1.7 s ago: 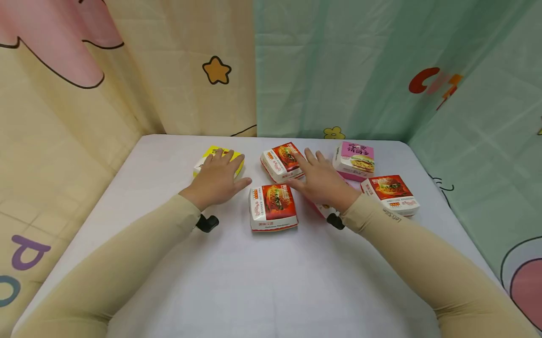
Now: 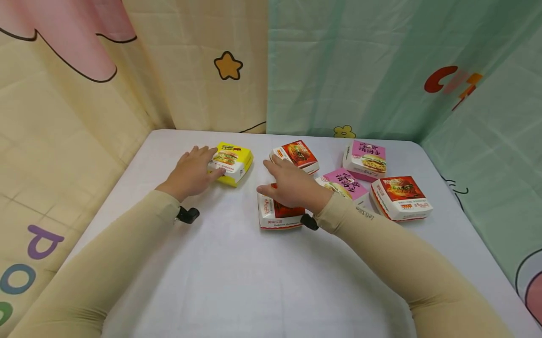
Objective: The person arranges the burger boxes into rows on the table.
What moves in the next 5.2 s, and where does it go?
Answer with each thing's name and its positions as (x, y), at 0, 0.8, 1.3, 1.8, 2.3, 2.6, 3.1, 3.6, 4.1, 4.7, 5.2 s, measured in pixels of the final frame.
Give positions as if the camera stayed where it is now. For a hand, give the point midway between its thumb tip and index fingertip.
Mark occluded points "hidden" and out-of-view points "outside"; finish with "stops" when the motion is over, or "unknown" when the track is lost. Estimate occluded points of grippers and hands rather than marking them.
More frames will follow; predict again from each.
red and white burger box: (281, 208) (281, 207) (280, 206) (277, 205) (275, 204) (276, 203) (274, 202) (265, 204) (255, 206) (242, 208) (231, 209)
left hand: (217, 161) (233, 169) (256, 184) (263, 193) (263, 199) (262, 199) (261, 201) (252, 205) (249, 200) (232, 203) (221, 204)
right hand: (258, 176) (265, 205) (266, 204) (264, 204) (269, 208) (274, 208) (272, 206) (265, 207) (256, 208) (252, 206) (242, 204)

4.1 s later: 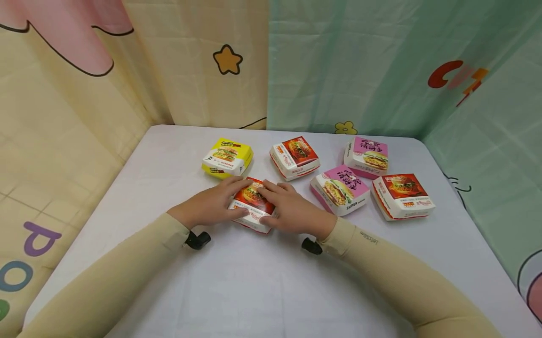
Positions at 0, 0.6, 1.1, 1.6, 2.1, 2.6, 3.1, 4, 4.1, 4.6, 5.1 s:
red and white burger box: (255, 204) (241, 205) (231, 206) (227, 204) stops
left hand: (249, 198) (232, 201) (220, 202) (215, 200) (215, 199) (214, 198) (209, 187) (210, 149) (211, 149) (213, 150) (214, 152)
right hand: (256, 206) (252, 203) (242, 202) unknown

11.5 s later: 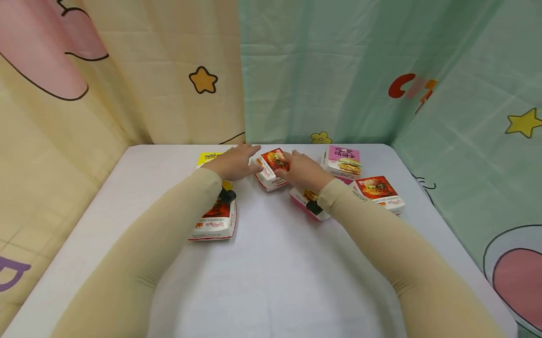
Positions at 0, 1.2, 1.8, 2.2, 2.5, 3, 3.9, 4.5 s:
left hand: (260, 158) (257, 174) (255, 168) stops
right hand: (277, 164) (274, 175) (275, 173) (274, 171) stops

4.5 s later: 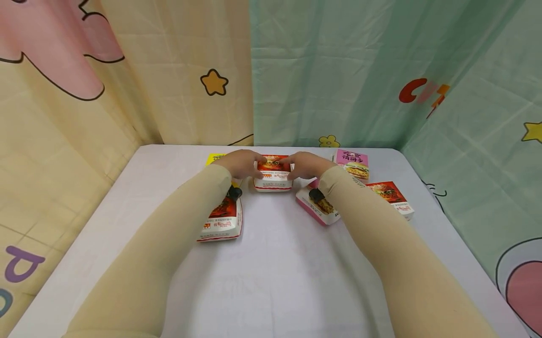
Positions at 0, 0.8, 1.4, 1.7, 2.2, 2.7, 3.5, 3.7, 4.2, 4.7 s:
pink burger box: (326, 201) (326, 201) (327, 199) (326, 200) (327, 201) (323, 205) (311, 213) (306, 214) (298, 217) (289, 216)
left hand: (263, 170) (304, 169) (319, 193) (320, 198) (318, 199) (314, 205) (298, 208) (294, 209) (286, 207) (274, 205)
right hand: (281, 171) (320, 170) (330, 194) (330, 198) (330, 200) (326, 204) (313, 211) (310, 211) (300, 213) (293, 209)

